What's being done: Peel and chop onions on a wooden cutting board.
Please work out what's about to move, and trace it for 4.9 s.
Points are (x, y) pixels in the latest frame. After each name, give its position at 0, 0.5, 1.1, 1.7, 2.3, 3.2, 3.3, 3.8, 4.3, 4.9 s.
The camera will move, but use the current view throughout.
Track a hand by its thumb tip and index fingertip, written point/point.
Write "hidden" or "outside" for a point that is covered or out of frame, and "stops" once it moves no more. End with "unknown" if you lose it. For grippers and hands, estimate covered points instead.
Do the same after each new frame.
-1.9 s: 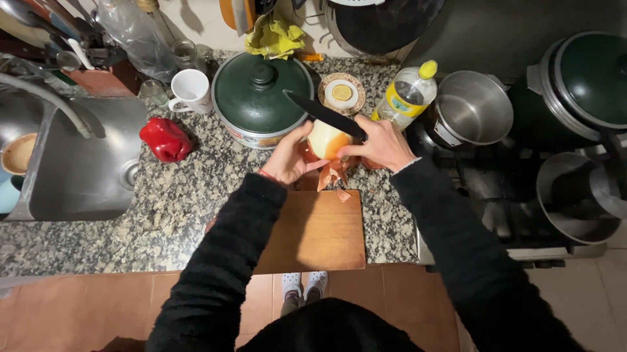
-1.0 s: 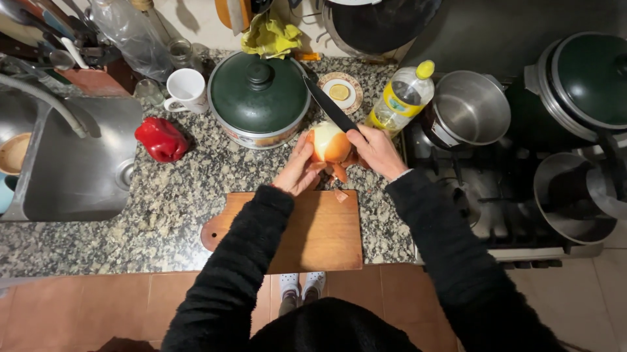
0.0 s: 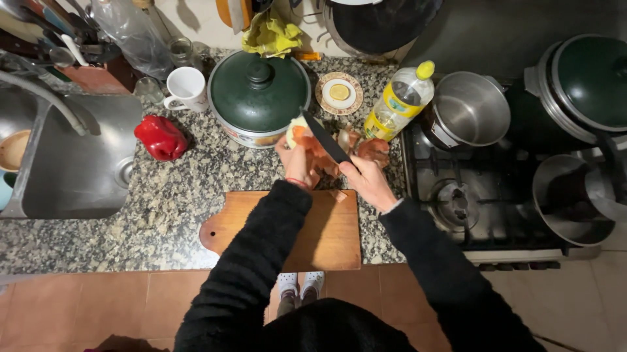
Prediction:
black-bladed kitchen knife: (330, 144) (351, 119) (330, 98) (325, 103) (353, 101) (340, 188) (342, 186) (335, 255) (311, 274) (303, 271)
onion (main piece): (302, 136) (309, 136) (315, 135) (312, 136) (300, 141) (275, 171) (273, 186) (279, 249) stops
orange-brown onion skin: (315, 149) (310, 144) (332, 125) (334, 128) (335, 150) (339, 162) stops
left hand: (309, 134)/(292, 134) (299, 134)/(304, 129) (293, 145)/(295, 130) (323, 160)/(306, 115) (312, 162)/(291, 124) (276, 174)/(266, 155) (276, 194)/(261, 166) (277, 271)/(277, 232) (270, 269)/(284, 228) (270, 271)/(285, 231)
right hand: (341, 162)/(339, 166) (349, 138)/(359, 137) (342, 130)/(342, 144) (339, 132)/(345, 140) (342, 137)/(370, 122) (360, 203)/(361, 197) (363, 209)/(362, 199) (366, 274)/(363, 258) (338, 294)/(345, 286) (325, 290)/(333, 283)

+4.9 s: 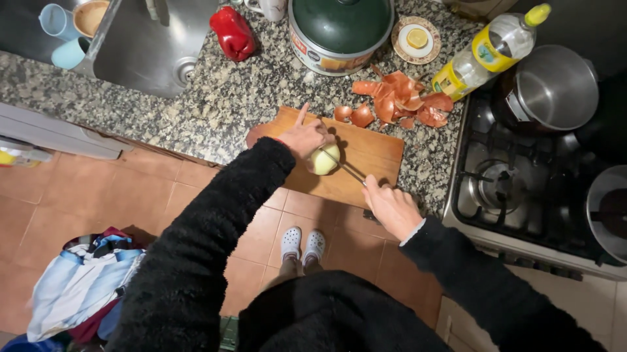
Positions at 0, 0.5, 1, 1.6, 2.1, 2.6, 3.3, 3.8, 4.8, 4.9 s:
black-bladed kitchen knife: (349, 170) (339, 167) (324, 156) (321, 152) (319, 151) (328, 158) (317, 146) (322, 157) (351, 171) (353, 175)
onion (main piece): (325, 157) (320, 155) (316, 152) (317, 149) (315, 151) (313, 149) (312, 142) (314, 146) (303, 158) (301, 155)
left hand: (308, 173)/(333, 141) (301, 171)/(326, 140) (293, 168)/(329, 134) (298, 163)/(327, 133) (295, 167)/(326, 135) (294, 166)/(326, 135) (321, 167)/(296, 130) (317, 165)/(299, 128) (296, 166)/(310, 136) (289, 171)/(304, 132)
right hand: (365, 192)/(374, 189) (351, 187)/(359, 184) (335, 178)/(344, 174) (331, 170)/(337, 165) (329, 166)/(334, 158) (347, 182)/(348, 174) (328, 173)/(336, 169) (332, 187)/(340, 183) (367, 196)/(375, 191) (371, 199)/(380, 196)

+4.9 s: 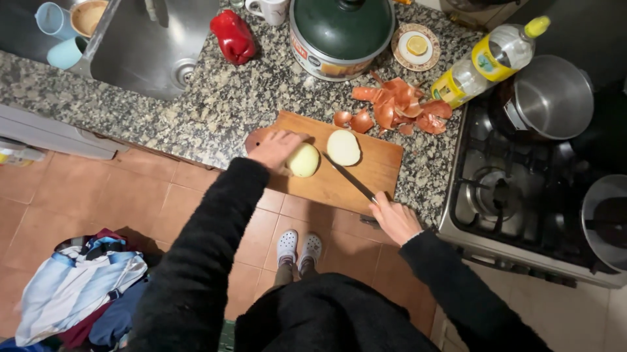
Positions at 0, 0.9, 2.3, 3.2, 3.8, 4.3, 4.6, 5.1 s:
black-bladed kitchen knife: (355, 181) (341, 192) (330, 194) (332, 178) (328, 169) (327, 168) (345, 142) (331, 183)
left hand: (290, 175)/(307, 137) (281, 178)/(287, 137) (275, 174)/(276, 143) (274, 173)/(273, 144) (268, 173)/(267, 146) (267, 173)/(266, 147) (274, 176)/(272, 140) (297, 175)/(311, 144)
right hand: (373, 205)/(381, 202) (365, 206)/(371, 198) (357, 212)/(364, 205) (358, 198)/(368, 191) (357, 181)/(364, 173) (353, 179)/(358, 168) (367, 159)/(379, 155) (356, 202)/(365, 199)

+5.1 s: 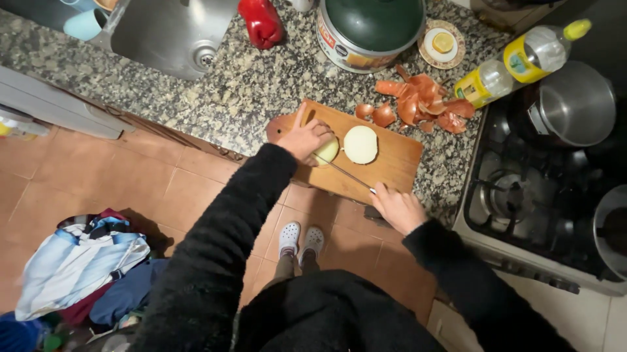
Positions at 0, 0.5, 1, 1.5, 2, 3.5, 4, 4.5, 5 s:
black-bladed kitchen knife: (350, 175) (336, 167) (328, 163) (330, 162) (332, 165) (344, 171) (340, 169) (345, 171) (346, 170)
right hand: (374, 196)/(383, 193) (350, 186)/(358, 184) (340, 181)/(349, 180) (343, 182)/(351, 178) (344, 182)/(352, 180) (364, 188)/(372, 181) (361, 186)/(370, 180) (368, 189)/(377, 183) (369, 189)/(378, 183)

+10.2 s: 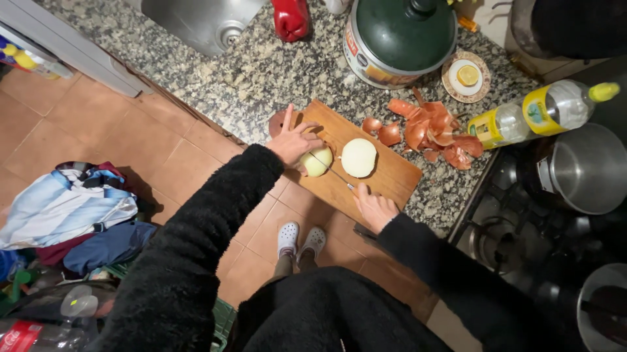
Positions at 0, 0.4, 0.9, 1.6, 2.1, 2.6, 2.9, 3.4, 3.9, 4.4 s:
right hand: (356, 197)/(365, 192) (354, 198)/(360, 190) (360, 198)/(370, 193) (355, 195)/(364, 184) (363, 198)/(372, 192) (358, 193)/(367, 187) (364, 194)/(373, 186) (362, 193)/(372, 189) (355, 185)/(364, 177) (364, 196)/(373, 189)

